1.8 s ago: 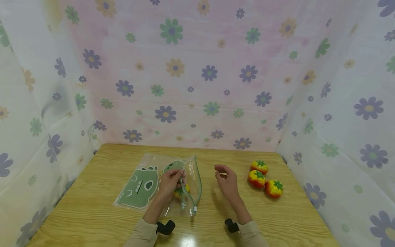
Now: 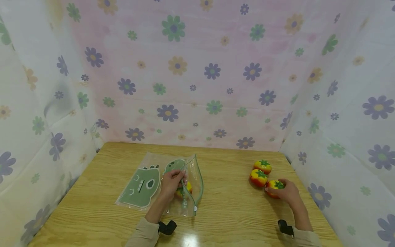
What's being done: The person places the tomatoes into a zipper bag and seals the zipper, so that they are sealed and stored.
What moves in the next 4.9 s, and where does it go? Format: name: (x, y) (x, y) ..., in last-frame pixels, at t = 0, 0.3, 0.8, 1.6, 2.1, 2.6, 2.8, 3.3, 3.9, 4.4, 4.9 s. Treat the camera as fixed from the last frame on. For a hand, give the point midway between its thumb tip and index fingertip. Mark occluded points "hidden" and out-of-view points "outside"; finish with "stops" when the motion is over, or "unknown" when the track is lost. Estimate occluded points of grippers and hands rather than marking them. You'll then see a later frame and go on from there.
red and yellow tomato: (275, 188) (275, 190) (275, 192) (269, 197) (255, 198) (233, 200) (227, 200) (210, 191) (200, 189) (196, 188) (195, 188)
right hand: (279, 184) (278, 186) (278, 187) (270, 193) (257, 196) (237, 200) (230, 199) (214, 191) (204, 188) (201, 189) (199, 189)

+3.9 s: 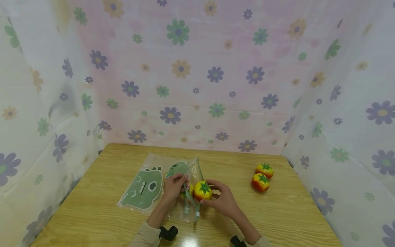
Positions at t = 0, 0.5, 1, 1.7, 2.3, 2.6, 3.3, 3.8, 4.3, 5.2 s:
red and yellow tomato: (202, 191) (199, 191) (197, 190) (196, 191) (195, 189) (194, 188) (190, 191) (188, 192) stops
right hand: (206, 191) (203, 192) (201, 192) (201, 192) (199, 191) (198, 190) (196, 191) (193, 190) (197, 189) (224, 181)

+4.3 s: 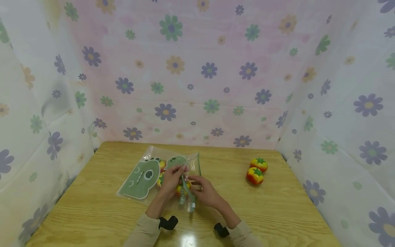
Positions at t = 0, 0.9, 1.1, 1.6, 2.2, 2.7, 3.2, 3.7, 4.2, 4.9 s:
red and yellow tomato: (255, 176) (255, 176) (255, 176) (255, 176) (255, 176) (253, 175) (237, 178) (216, 185) (202, 187) (196, 185)
right hand: (193, 184) (219, 176) (227, 174) (251, 168) (261, 173) (259, 174) (243, 178) (221, 185) (207, 188) (201, 186)

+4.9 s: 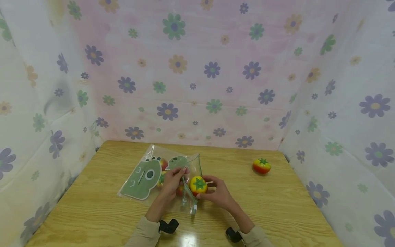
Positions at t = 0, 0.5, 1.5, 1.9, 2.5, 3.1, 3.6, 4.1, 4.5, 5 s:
red and yellow tomato: (198, 185) (197, 183) (193, 182) (192, 182) (190, 182) (188, 185) (185, 185) stops
right hand: (203, 186) (201, 185) (196, 183) (196, 183) (194, 183) (194, 186) (188, 185) (193, 182) (208, 173) (237, 161)

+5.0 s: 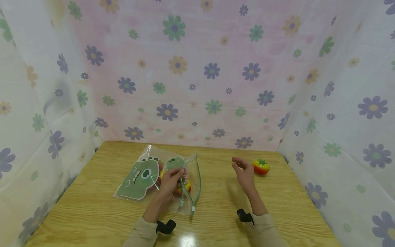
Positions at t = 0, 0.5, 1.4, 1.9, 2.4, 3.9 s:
red and yellow tomato: (261, 167) (261, 167) (261, 168) (259, 167) (259, 168) (233, 168)
right hand: (236, 162) (254, 158) (271, 165) (266, 166) (265, 167) (239, 167)

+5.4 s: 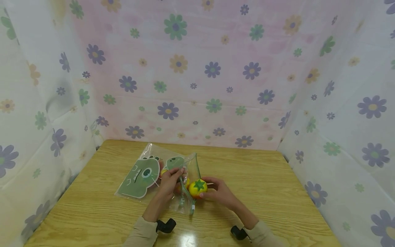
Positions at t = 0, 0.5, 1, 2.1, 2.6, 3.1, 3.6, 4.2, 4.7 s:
red and yellow tomato: (198, 188) (194, 182) (194, 179) (189, 181) (185, 182) (186, 182) (183, 186) stops
left hand: (187, 170) (188, 168) (189, 167) (190, 168) (190, 168) (190, 168) (191, 170) (192, 176) (191, 204)
right hand: (203, 187) (198, 182) (196, 179) (192, 181) (189, 181) (195, 180) (209, 173) (212, 166) (208, 167)

